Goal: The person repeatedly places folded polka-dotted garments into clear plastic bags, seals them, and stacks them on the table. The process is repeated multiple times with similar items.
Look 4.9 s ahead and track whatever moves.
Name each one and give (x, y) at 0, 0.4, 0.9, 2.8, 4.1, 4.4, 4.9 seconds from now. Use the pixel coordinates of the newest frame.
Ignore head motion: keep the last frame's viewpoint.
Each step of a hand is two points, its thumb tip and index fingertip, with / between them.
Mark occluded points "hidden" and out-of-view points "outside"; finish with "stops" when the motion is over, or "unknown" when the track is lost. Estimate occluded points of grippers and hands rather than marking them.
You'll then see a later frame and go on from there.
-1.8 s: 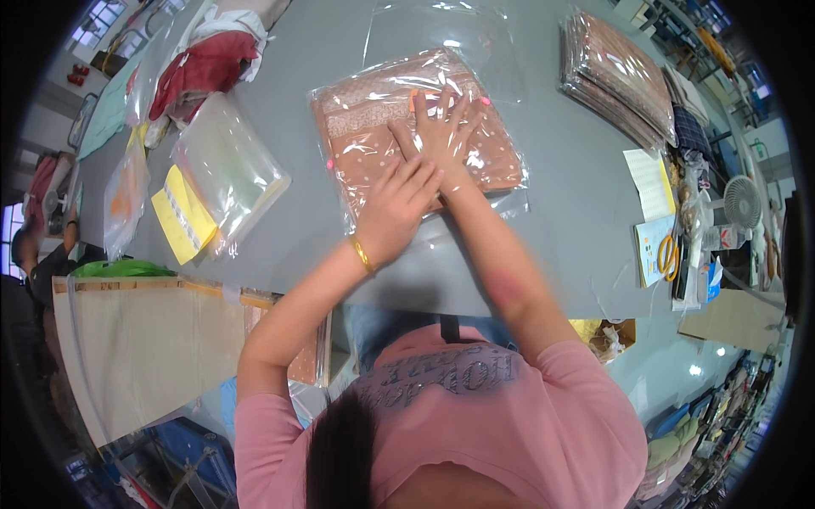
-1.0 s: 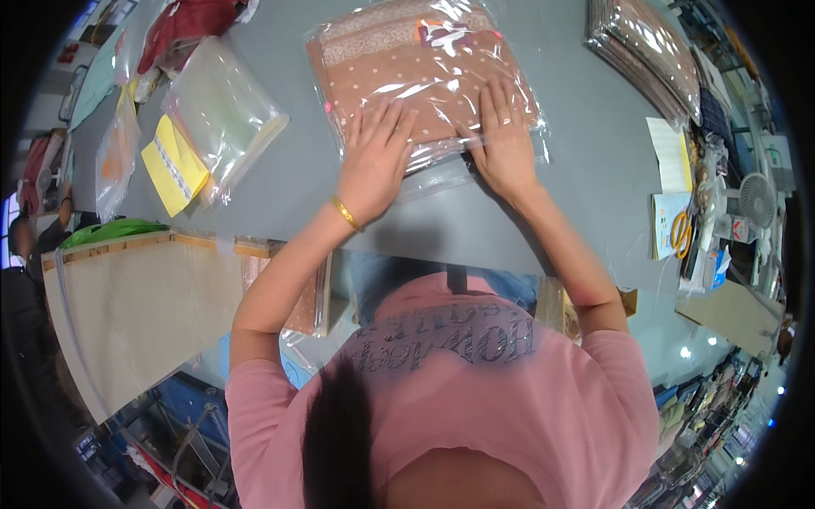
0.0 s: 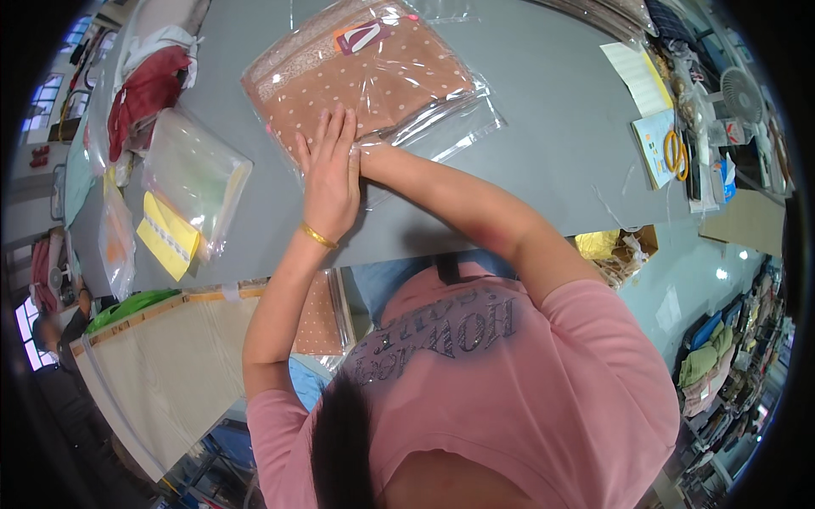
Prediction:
clear bag of folded brown polka-dot garments: (359, 79) (362, 94) (358, 93) (379, 110) outside outside outside
bundle of individually wrapped brown polka-dot garments: (312, 317) (312, 317) (312, 317) (312, 317) (312, 317) (312, 317) (311, 300)
left hand: (354, 151)/(354, 113) (324, 196)/(297, 172) (324, 216)/(336, 220) (273, 169)/(282, 168) outside (166, 279)/(141, 276) (342, 311)/(336, 306)
right hand: (336, 172)/(336, 168) (448, 158)/(444, 121) (346, 224)/(346, 216) (473, 55)/(474, 67) outside (501, 151)/(470, 120) (350, 308)/(345, 304)

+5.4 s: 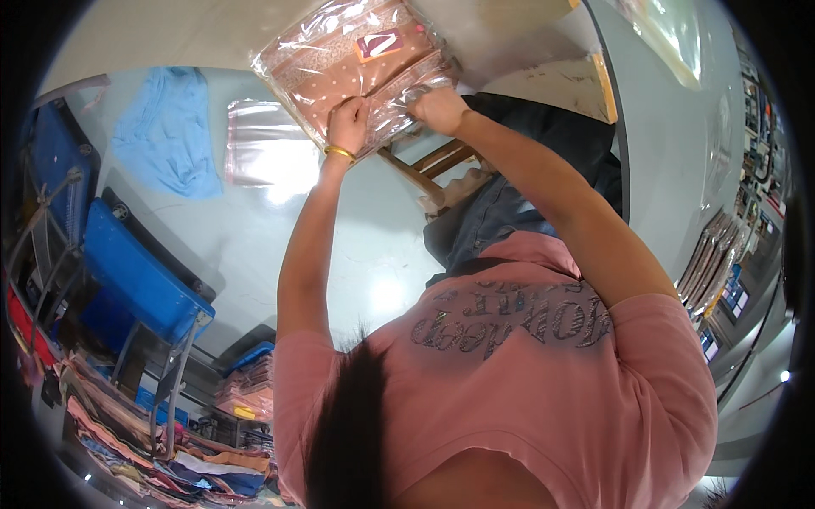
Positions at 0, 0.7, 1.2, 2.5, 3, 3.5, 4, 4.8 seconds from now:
left hand: (368, 101)/(365, 105) (382, 122)/(379, 110) (379, 111)/(372, 110) (371, 107)/(365, 106) (378, 111)/(371, 106) (380, 115)/(371, 105) (372, 109)/(365, 104) (380, 113)/(370, 103)
right hand: (423, 114)/(420, 113) (414, 106)/(416, 102) (409, 109)/(407, 102) (414, 119)/(414, 116) (405, 119)/(408, 114) (406, 115)/(408, 110) (403, 124)/(387, 104) (397, 125)/(393, 120)

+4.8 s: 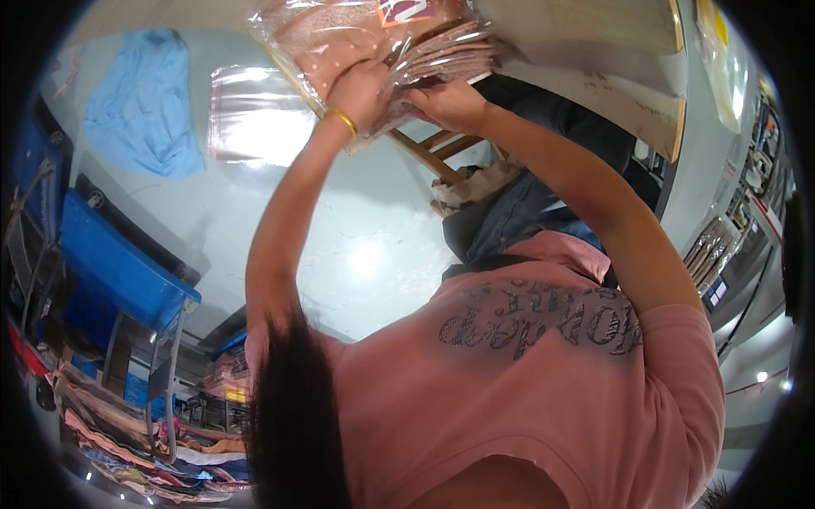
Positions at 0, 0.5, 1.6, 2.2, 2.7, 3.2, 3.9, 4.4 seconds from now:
bundle of individually wrapped brown polka-dot garments: (365, 37) (364, 36) (365, 34) (366, 33) (368, 47) (370, 86) (674, 178) (669, 232)
left hand: (397, 88)/(386, 76) (396, 93)/(386, 72) (394, 90)/(386, 76) (400, 94)/(390, 60) (364, 125)/(363, 108) (305, 117)/(295, 113) (476, 179)/(367, 44) (686, 197)/(685, 162)
right hand: (416, 104)/(412, 97) (422, 98)/(421, 92) (414, 105)/(416, 99) (420, 92)/(419, 88) (494, 65)/(494, 53) (438, 97)/(433, 92) (678, 277)/(686, 229) (656, 277)/(660, 277)

